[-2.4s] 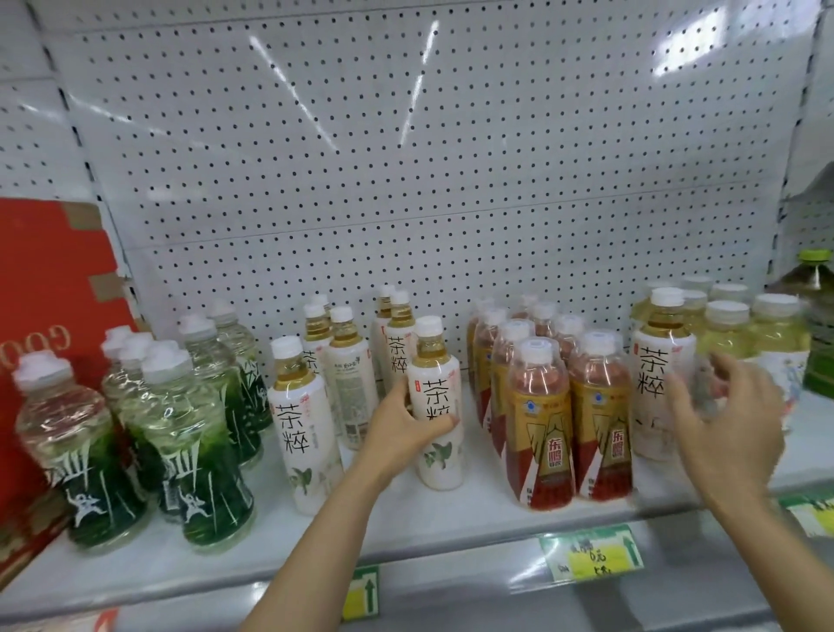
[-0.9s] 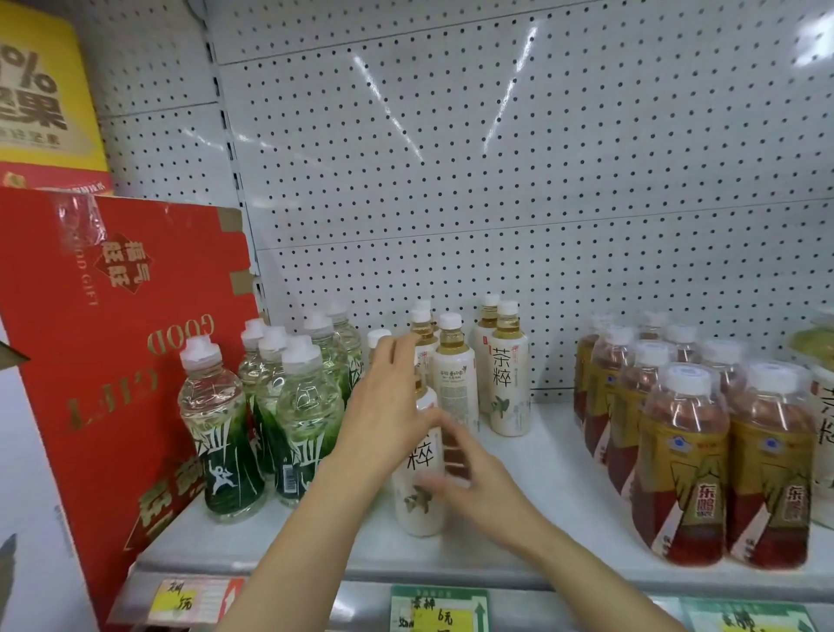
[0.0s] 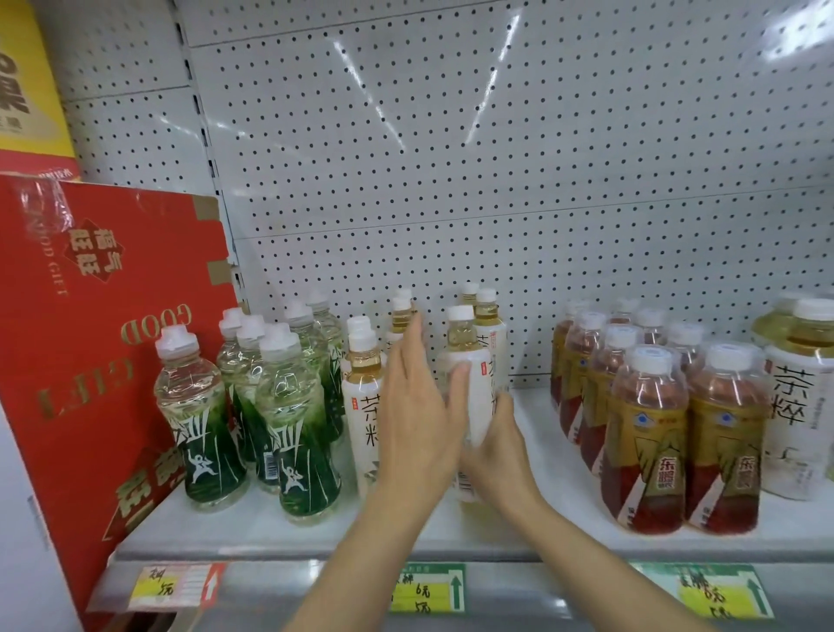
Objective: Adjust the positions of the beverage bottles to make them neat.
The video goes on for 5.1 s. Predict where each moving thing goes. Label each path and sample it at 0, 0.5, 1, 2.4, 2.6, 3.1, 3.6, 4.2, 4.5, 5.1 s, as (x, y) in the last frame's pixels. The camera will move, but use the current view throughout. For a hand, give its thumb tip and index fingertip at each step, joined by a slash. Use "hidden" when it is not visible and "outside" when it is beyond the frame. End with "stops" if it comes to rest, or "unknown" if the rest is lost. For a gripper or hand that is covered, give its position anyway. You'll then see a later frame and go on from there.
white-label tea bottle: (467, 397) (416, 416) (432, 436) stops
white-label tea bottle: (400, 328) (400, 328) (400, 328) (428, 332) (453, 342) (449, 338) (433, 315) stops
white-label tea bottle: (404, 296) (404, 296) (404, 296) (404, 296) (404, 296) (404, 296) (404, 296) (388, 277) (353, 212) (414, 319)
white-label tea bottle: (490, 341) (490, 341) (484, 350) (498, 355) (498, 354) (491, 354) (479, 303) stops
white-label tea bottle: (469, 297) (469, 297) (469, 297) (469, 297) (469, 297) (469, 297) (469, 297) (467, 304) (485, 232) (499, 332)
left hand: (464, 356)/(415, 309) (455, 414)/(398, 362) (470, 439)/(410, 375) (428, 318)/(430, 312) (456, 316)/(457, 309) (457, 319)/(455, 307) (433, 269)/(419, 268) (393, 278)/(387, 266) (369, 185)/(367, 161) (432, 244)/(433, 230)
right hand: (437, 435)/(475, 395) (489, 397)/(495, 367) (462, 364)/(500, 348) (481, 371)/(507, 350) (480, 370)/(504, 347) (479, 370)/(499, 346) (480, 283)/(512, 277) (467, 280)/(480, 272) (492, 176)/(499, 160) (504, 252)/(496, 239)

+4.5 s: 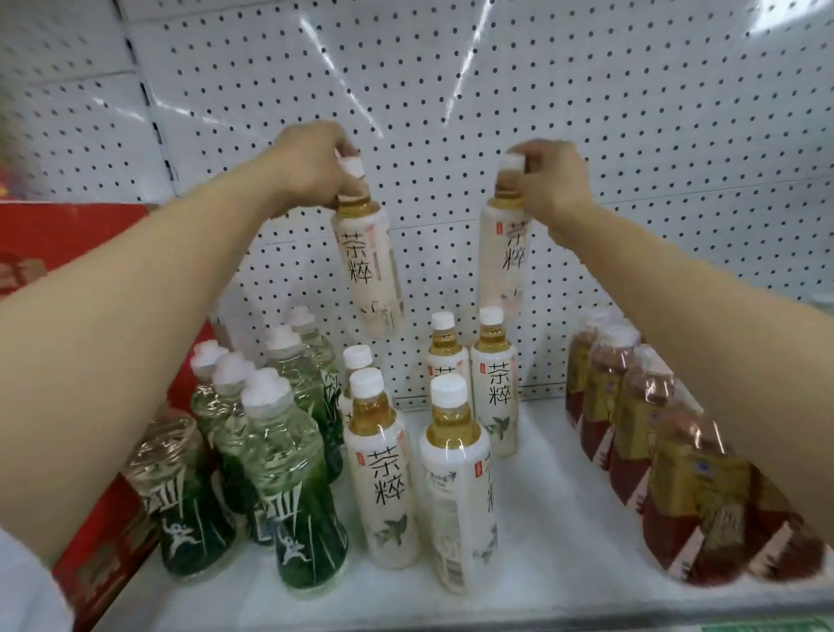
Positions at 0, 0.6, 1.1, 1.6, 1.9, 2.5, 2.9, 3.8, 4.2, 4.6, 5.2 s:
white-label tea bottle: (356, 381) (356, 381) (356, 381) (356, 381) (356, 381) (356, 381) (356, 381) (371, 439) (396, 483) (455, 507) (462, 502)
white-label tea bottle: (380, 472) (380, 472) (380, 472) (380, 472) (380, 472) (383, 469) (440, 468) (490, 475) stops
white-label tea bottle: (459, 485) (459, 485) (459, 485) (459, 485) (459, 485) (458, 479) (511, 451) (512, 444) (512, 441) (517, 452) (517, 452)
white-label tea bottle: (367, 254) (458, 387) (459, 424) (452, 400) (458, 389) (458, 378) stops
white-label tea bottle: (504, 245) (529, 359) (508, 417) (502, 421) (506, 412) (487, 344) stops
left hand: (364, 191)/(359, 162) (446, 263)/(444, 246) (460, 359)/(448, 327) (442, 361)/(443, 332) (460, 352)/(440, 318) (416, 486)/(351, 457) (474, 491)/(412, 461) (409, 447)/(332, 436) (427, 494)/(367, 463) (482, 520)/(414, 480) (484, 529)/(424, 483)
right hand: (506, 176)/(511, 157) (529, 268)/(518, 253) (498, 335)/(491, 316) (482, 411)/(509, 352) (486, 407)/(507, 361) (448, 557)/(465, 466) (479, 510)/(534, 476) (504, 503)/(524, 446) (521, 500)/(532, 451) (610, 551)/(607, 530) (797, 461)/outside

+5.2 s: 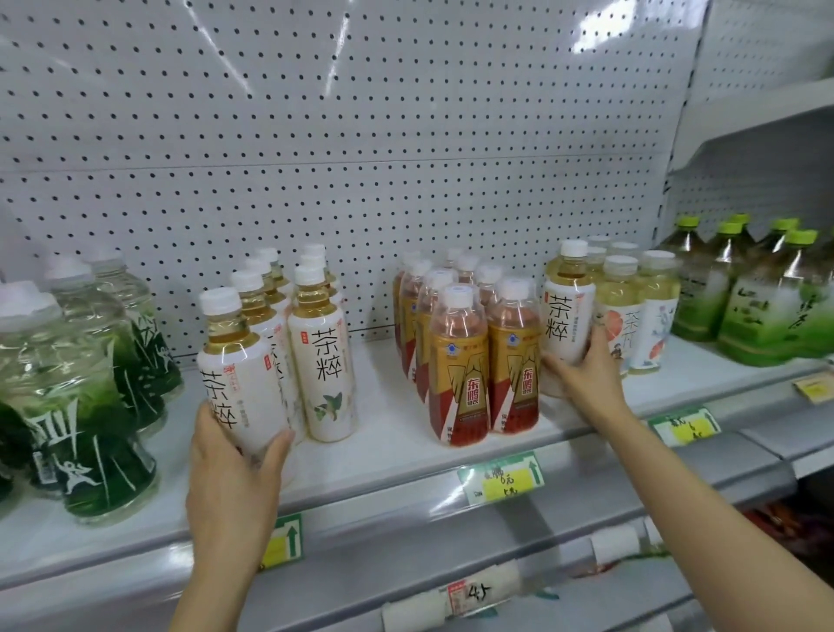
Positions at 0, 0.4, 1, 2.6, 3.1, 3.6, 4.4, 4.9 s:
white-label tea bottle: (244, 388) (251, 390) (251, 394) (228, 383) (224, 381) (225, 386) (224, 396) (222, 396)
white-label tea bottle: (321, 357) (321, 357) (321, 357) (321, 357) (295, 336) (268, 315) stops
white-label tea bottle: (566, 319) (640, 275) (342, 362) (301, 380) (299, 380) (310, 381) (288, 385) (289, 383)
left hand: (291, 429)/(232, 397) (295, 432)/(237, 392) (291, 426)/(241, 396) (327, 430)/(203, 357) (320, 431)/(193, 358) (291, 427)/(198, 352) (262, 445)/(222, 404) (262, 441)/(231, 410)
right hand: (534, 353)/(574, 321) (598, 327)/(614, 298) (314, 425)/(345, 368) (365, 303)/(353, 315) unknown

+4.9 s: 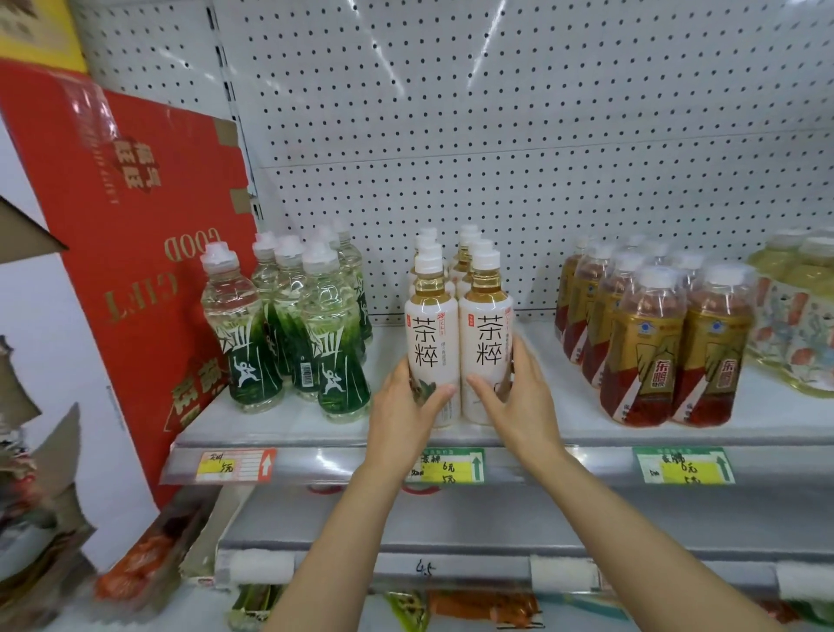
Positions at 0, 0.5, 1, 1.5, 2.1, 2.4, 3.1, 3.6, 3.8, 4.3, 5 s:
green sports drink bottle: (332, 334) (332, 334) (332, 334) (328, 334) (480, 350) (574, 331) (551, 318) (543, 318) stops
green sports drink bottle: (238, 328) (238, 328) (239, 326) (241, 329) (239, 331) (239, 331) (239, 331) (239, 331) (239, 324) (257, 323) (255, 267)
green sports drink bottle: (294, 319) (294, 319) (294, 319) (294, 319) (296, 310) (306, 314) (328, 323) (343, 326) (335, 329) (342, 332) (255, 336)
left hand: (455, 384)/(429, 356) (338, 394)/(306, 365) (263, 350)/(208, 329) (260, 358)/(212, 333) (328, 341)/(270, 300) (351, 360)/(279, 323) (346, 356)/(298, 332) (356, 356)/(314, 326) (265, 348)/(210, 324) (277, 345)/(224, 320) (265, 349)/(237, 322)
right hand: (466, 374)/(499, 328) (479, 403)/(496, 360) (318, 381)/(353, 316) (309, 357)/(345, 311) (438, 383)/(502, 334) (543, 348)/(597, 321) (525, 344)/(573, 314) (343, 382)/(360, 346) (307, 368)/(350, 317) (308, 357)/(340, 327) (246, 379)/(256, 338)

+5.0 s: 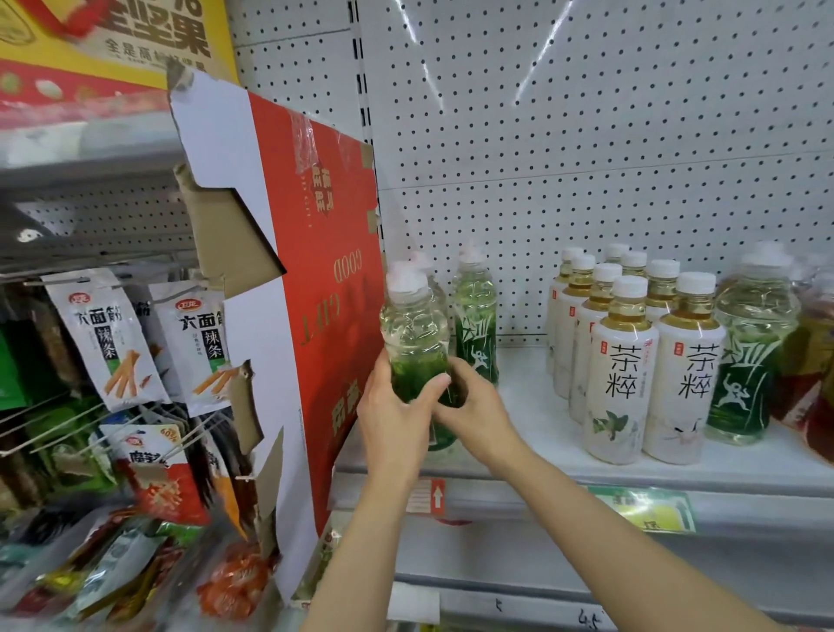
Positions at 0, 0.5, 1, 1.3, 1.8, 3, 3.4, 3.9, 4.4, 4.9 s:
green sports drink bottle: (427, 289) (413, 335) (418, 333) (423, 329) (418, 330) (421, 316) stops
green sports drink bottle: (417, 358) (380, 367) (394, 368) (398, 362) (392, 362) (398, 364) stops
green sports drink bottle: (477, 258) (477, 258) (477, 258) (477, 258) (477, 258) (477, 258) (475, 261) (507, 231) (492, 303) (471, 338)
left hand: (445, 374)/(407, 344) (389, 371)/(353, 336) (423, 369)/(391, 338) (426, 362)/(388, 324) (413, 356)/(381, 326) (419, 358)/(382, 326) (419, 360)/(382, 324) (416, 362)/(378, 326) (416, 361)/(378, 327) (423, 393)/(377, 348)
right hand: (418, 404)/(424, 361) (411, 381)/(433, 345) (415, 384)/(427, 351) (419, 381)/(432, 346) (425, 382)/(430, 351) (499, 266)/(514, 267) (478, 265)/(469, 263) (501, 177)/(503, 183) (491, 230)/(484, 241) (454, 306)/(486, 287)

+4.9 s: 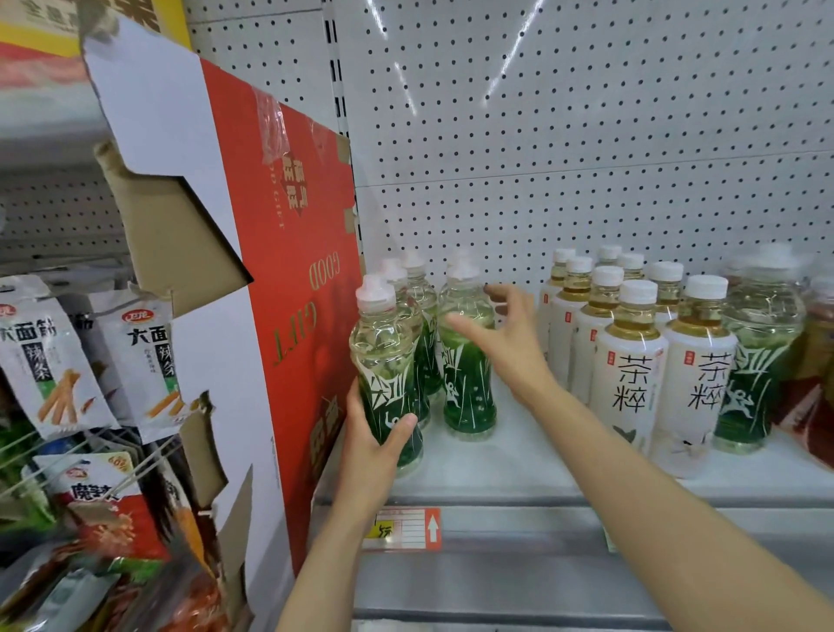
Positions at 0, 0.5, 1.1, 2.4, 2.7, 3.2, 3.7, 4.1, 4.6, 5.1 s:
green sports drink bottle: (753, 352) (753, 352) (753, 352) (751, 352) outside (497, 380) (453, 377) (458, 376) (462, 378) (464, 379)
green sports drink bottle: (467, 349) (467, 350) (483, 337) stops
left hand: (413, 411)/(361, 362) (413, 427)/(367, 364) (420, 409)/(363, 369) (416, 425)/(370, 389) (415, 425)/(370, 389) (412, 425)/(361, 386) (402, 430)/(363, 383) (407, 435)/(369, 382) (440, 414)/(395, 363) (436, 413)/(383, 360)
right hand: (446, 314)/(478, 292) (448, 385)/(472, 347) (490, 415)/(508, 382) (705, 389)/(749, 365) (794, 400)/(820, 366) (478, 439)/(498, 385) (431, 427)/(474, 376) (440, 428)/(476, 375) (440, 404)/(476, 340) (455, 411)/(486, 355)

